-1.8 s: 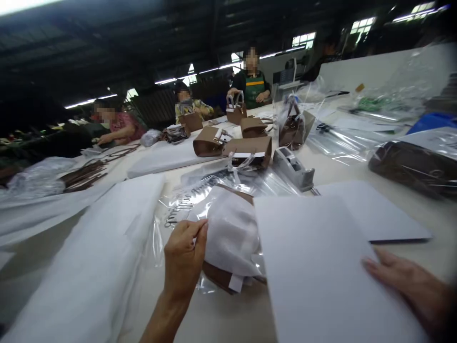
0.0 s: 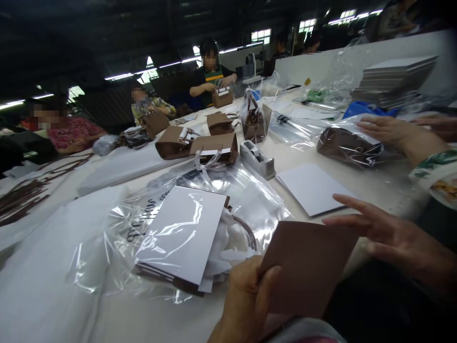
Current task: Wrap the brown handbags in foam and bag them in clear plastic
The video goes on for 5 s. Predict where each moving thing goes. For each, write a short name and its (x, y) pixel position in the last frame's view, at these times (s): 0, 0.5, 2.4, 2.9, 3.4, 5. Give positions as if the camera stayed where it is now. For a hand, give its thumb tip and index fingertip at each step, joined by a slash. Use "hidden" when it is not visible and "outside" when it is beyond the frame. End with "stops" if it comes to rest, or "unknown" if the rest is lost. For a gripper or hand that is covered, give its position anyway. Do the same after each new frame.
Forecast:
foam-wrapped brown handbag: (196, 250) (192, 244) (168, 235) (165, 237) (142, 244) (319, 97)
clear printed plastic bag: (161, 238) (166, 233) (154, 227) (144, 231) (127, 236) (326, 48)
white cardboard sheet: (183, 232) (180, 225) (140, 219) (132, 219) (102, 221) (279, 110)
white cardboard sheet: (308, 267) (302, 258) (193, 247) (181, 246) (167, 244) hidden
left hand: (279, 272)/(282, 285) (224, 262)/(224, 266) (158, 257)/(156, 243) (137, 234)/(139, 224) (93, 234)/(107, 237) outside
right hand: (348, 257)/(326, 211) (325, 249)/(318, 248) (194, 225)/(196, 231) unknown

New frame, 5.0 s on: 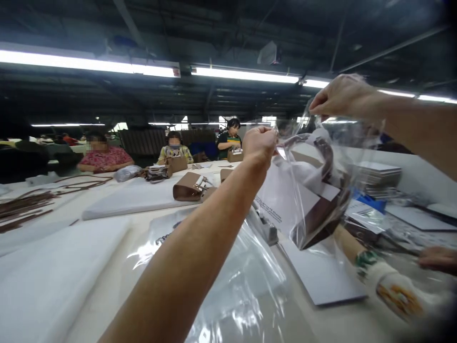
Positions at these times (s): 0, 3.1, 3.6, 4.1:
white foam sheet: hidden hidden (182, 327) (157, 274)

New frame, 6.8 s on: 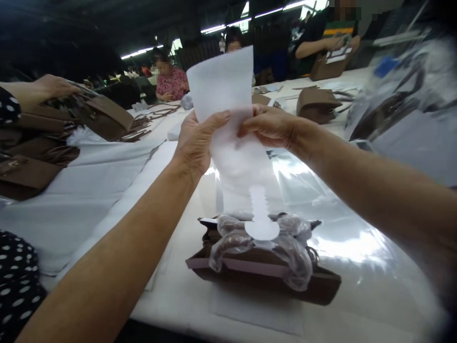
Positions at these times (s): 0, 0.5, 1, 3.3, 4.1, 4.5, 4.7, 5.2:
brown handbag: (263, 265) (263, 265) (262, 267) (258, 281) (256, 278) (253, 279) (255, 271) (250, 261)
white foam sheet: (232, 133) (218, 135) (241, 189) (232, 198) (231, 185) (228, 187) (230, 184) (223, 183)
left hand: (229, 113)/(227, 101) (251, 113)/(222, 76) (259, 276)/(233, 236) (246, 329)/(261, 327) outside outside outside (213, 320)/outside
right hand: (238, 131)/(230, 134) (249, 133)/(238, 114) (271, 185)/(261, 196) (244, 203)/(247, 198) outside outside outside/(312, 341) (298, 299)/(298, 283)

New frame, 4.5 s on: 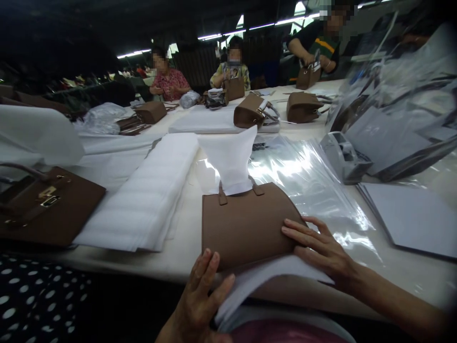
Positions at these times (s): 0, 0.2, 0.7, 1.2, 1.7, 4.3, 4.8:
brown handbag: (250, 227) (252, 223) (248, 214) (251, 216) (250, 218) hidden hidden
white foam sheet: (230, 160) (231, 159) (225, 159) (226, 159) (238, 172) (228, 166) (225, 167)
left hand: (231, 334)/(233, 280) (220, 277)/(228, 274) (221, 247)/(221, 262) unknown
right hand: (302, 258)/(298, 257) (295, 253)/(292, 251) (283, 225)/(283, 210) (263, 255)/(248, 239) (267, 245)/(252, 234) unknown

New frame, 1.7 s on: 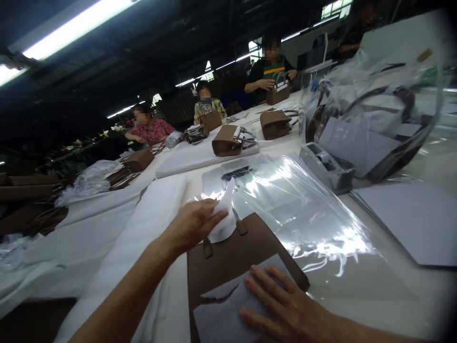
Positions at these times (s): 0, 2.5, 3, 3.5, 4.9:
brown handbag: (243, 276) hidden hidden (242, 233) (243, 235)
white foam sheet: (224, 214) (216, 204) (212, 206) stops
left hand: (227, 212)/(223, 217) (232, 224)/(228, 228) (233, 219)/(232, 228) (232, 218)/(236, 228) (233, 220)/(239, 223)

